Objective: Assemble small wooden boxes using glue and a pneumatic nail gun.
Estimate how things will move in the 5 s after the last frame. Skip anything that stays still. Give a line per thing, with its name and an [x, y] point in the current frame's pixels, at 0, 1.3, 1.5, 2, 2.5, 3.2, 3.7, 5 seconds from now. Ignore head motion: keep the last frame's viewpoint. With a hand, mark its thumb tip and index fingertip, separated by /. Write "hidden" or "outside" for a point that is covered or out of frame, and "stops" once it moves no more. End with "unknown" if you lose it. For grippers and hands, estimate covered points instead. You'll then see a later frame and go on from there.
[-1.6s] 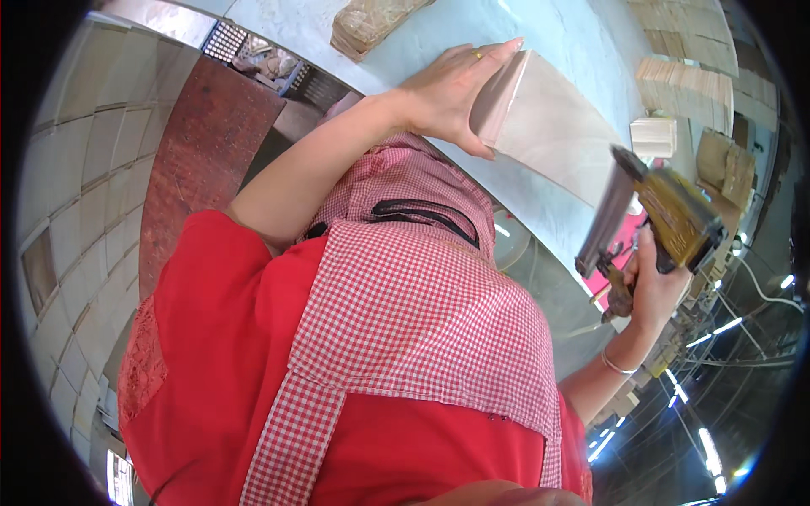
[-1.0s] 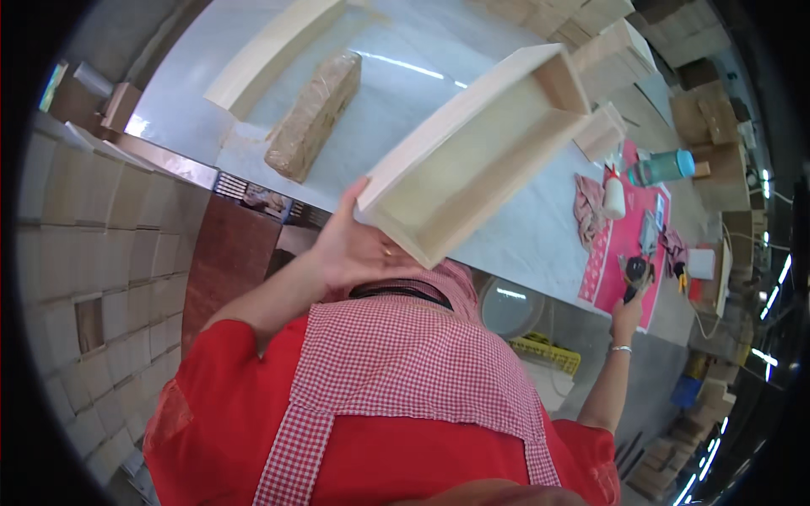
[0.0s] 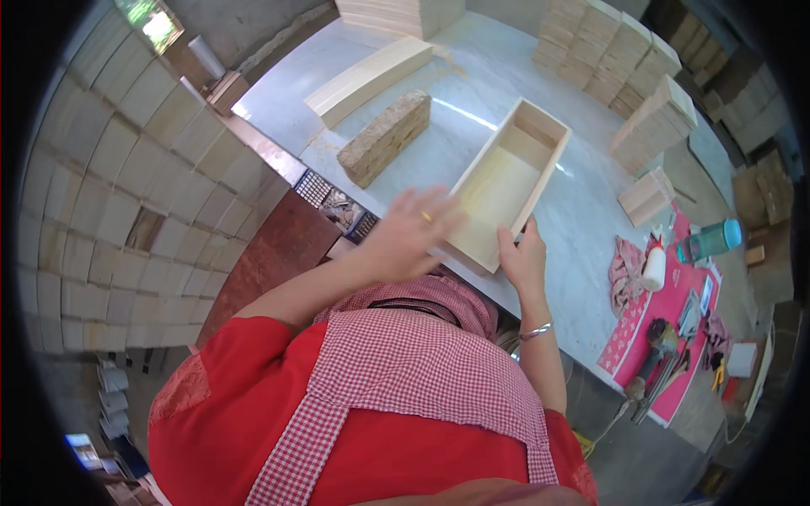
long wooden plank: [364, 71] [364, 71] [364, 71] [364, 71] [364, 71] [364, 71] [374, 72] [403, 141]
small square wooden panel: hidden hidden hidden hidden hidden [655, 200] [610, 222] [540, 245]
right hand: [505, 228]/[515, 216] [339, 152]/[341, 137] [351, 147]/[353, 128] [329, 169]/[332, 150] [574, 187]/[603, 183] [633, 201]/[661, 214] [587, 229]/[627, 216] [516, 253]/[569, 228]

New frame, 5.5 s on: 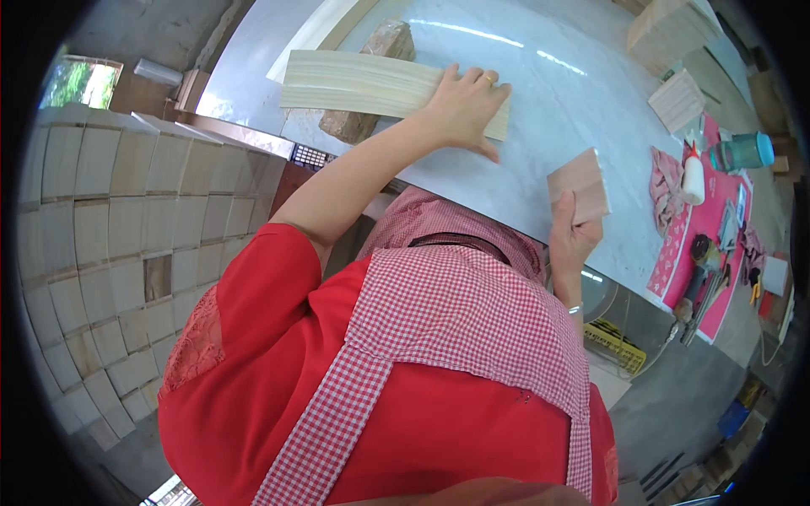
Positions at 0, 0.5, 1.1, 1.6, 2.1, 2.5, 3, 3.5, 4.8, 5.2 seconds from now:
pneumatic nail gun: [702, 268] [702, 268] [702, 268] [702, 268] [702, 268] [702, 268] [702, 268] [702, 268] [708, 245] [657, 222]
long wooden plank: [395, 86] [439, 111] [451, 109] [452, 109] [452, 109] [452, 109] [458, 109] [447, 113] [433, 110] [435, 104]
small square wooden panel: [578, 187] [536, 160] [532, 156] [530, 157] [528, 158] [538, 159] [541, 155] [535, 164] hidden hidden
left hand: [497, 140]/[509, 90] [512, 179]/[546, 117] [515, 177]/[550, 117] [511, 176]/[547, 119] [510, 179]/[544, 119] [510, 176]/[545, 118] [511, 175]/[543, 116] [501, 177]/[536, 118] [512, 177]/[544, 119] [540, 181]/[562, 123]
right hand: [567, 193]/[570, 186] [512, 170]/[549, 138] [500, 168]/[543, 134] [497, 170]/[543, 134] [496, 172]/[542, 135] [495, 209]/[546, 161] [495, 228]/[533, 176] [509, 207]/[557, 143] [694, 273]/[702, 273] [651, 257]/[671, 221]

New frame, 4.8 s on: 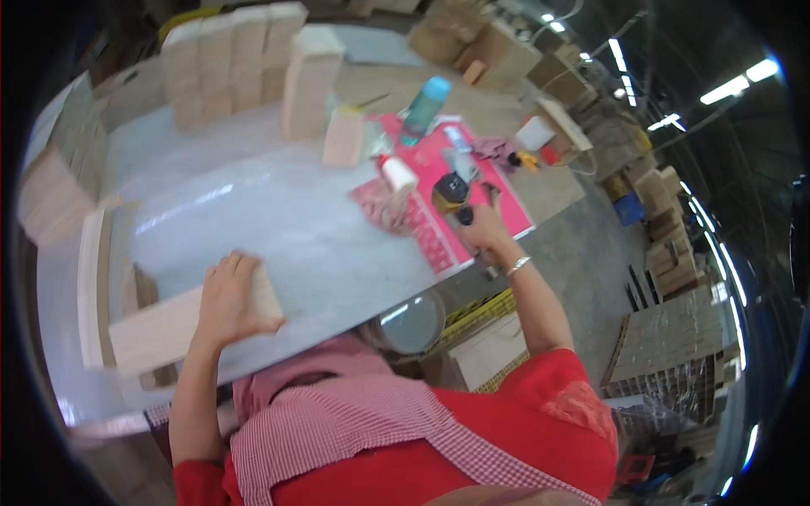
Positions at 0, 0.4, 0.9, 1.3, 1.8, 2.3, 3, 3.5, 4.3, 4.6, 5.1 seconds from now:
pneumatic nail gun: [456, 200] [358, 268] [310, 296] [321, 285] [296, 243] [292, 234] [458, 200] [465, 217] stops
long wooden plank: [190, 320] [193, 305] [193, 310] [195, 310] [198, 305] [202, 310] [200, 309] [241, 254] [239, 295] [239, 295] [251, 295]
small square wooden panel: hidden hidden hidden hidden hidden hidden hidden hidden [378, 199] [370, 240] [381, 268]
left hand: [276, 315]/[261, 257] [293, 302]/[272, 249] [293, 312]/[264, 259] [293, 309]/[265, 259] [299, 304]/[269, 258] [301, 306]/[272, 261] [208, 283]/[188, 277] [196, 264]/[202, 258] [300, 306]/[288, 276] [357, 249]/[346, 231] [356, 300]/[342, 257]
right hand: [469, 224]/[476, 215] [405, 270]/[396, 233] [374, 285]/[351, 245] [385, 285]/[363, 246] [350, 244]/[344, 211] [343, 239]/[337, 210] [470, 222]/[473, 197] [419, 180]/[442, 161] [389, 206]/[368, 171] [391, 251]/[373, 229] [366, 294]/[382, 241]

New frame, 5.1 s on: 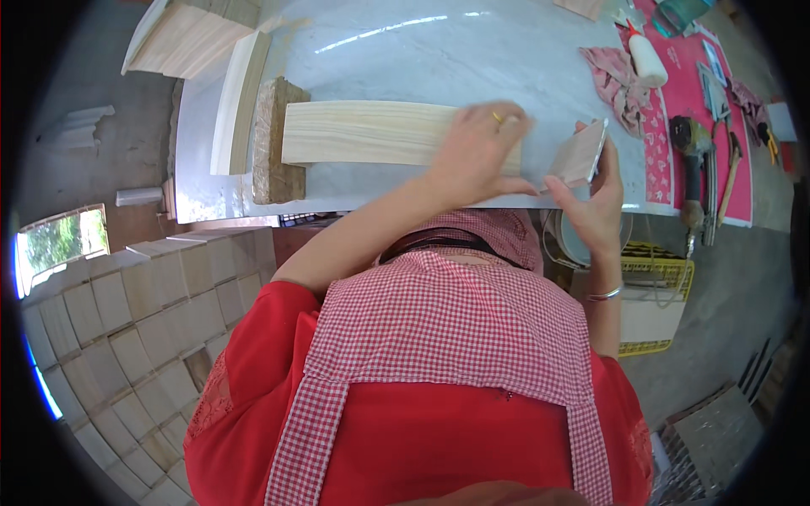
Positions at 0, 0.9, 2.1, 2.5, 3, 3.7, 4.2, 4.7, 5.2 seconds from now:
pneumatic nail gun: [692, 154] [692, 154] [692, 154] [692, 154] [692, 154] [708, 152] [639, 170] [626, 157] [639, 153]
long wooden plank: [402, 133] [394, 116] [392, 118] [393, 114] [390, 116] [384, 108] [377, 110] [375, 115] [370, 122]
small square wooden panel: [577, 157] [517, 131] [516, 132] [517, 128] hidden hidden hidden hidden hidden
left hand: [533, 181]/[534, 122] [503, 166]/[514, 85] [498, 166]/[510, 89] [499, 161]/[508, 85] [504, 162]/[510, 87] [520, 154]/[524, 83] [526, 159]/[525, 87] [526, 158]/[523, 92] [524, 160]/[519, 96]
right hand: [547, 179]/[590, 124] [497, 168]/[518, 95] [498, 167]/[517, 95] [495, 212]/[519, 147] [657, 171]/[681, 158] [699, 171]/[711, 179] [643, 219]/[656, 163] [633, 204]/[646, 143] [654, 203]/[658, 148]

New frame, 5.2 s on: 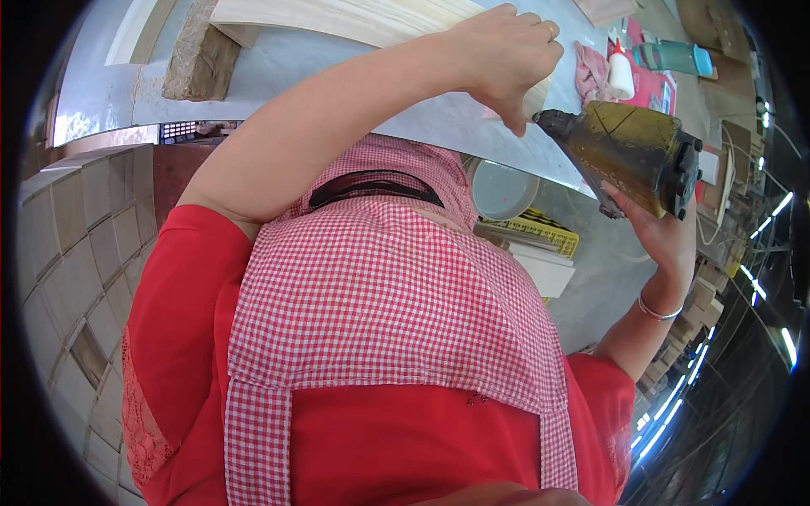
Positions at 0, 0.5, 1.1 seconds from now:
pneumatic nail gun: [625, 154] [627, 149] [642, 95]
left hand: [516, 117]/[536, 59] [512, 116]/[526, 50] [513, 126]/[515, 55]
right hand: [617, 193]/[634, 155] [623, 187]/[640, 151] [627, 129]/[638, 103]

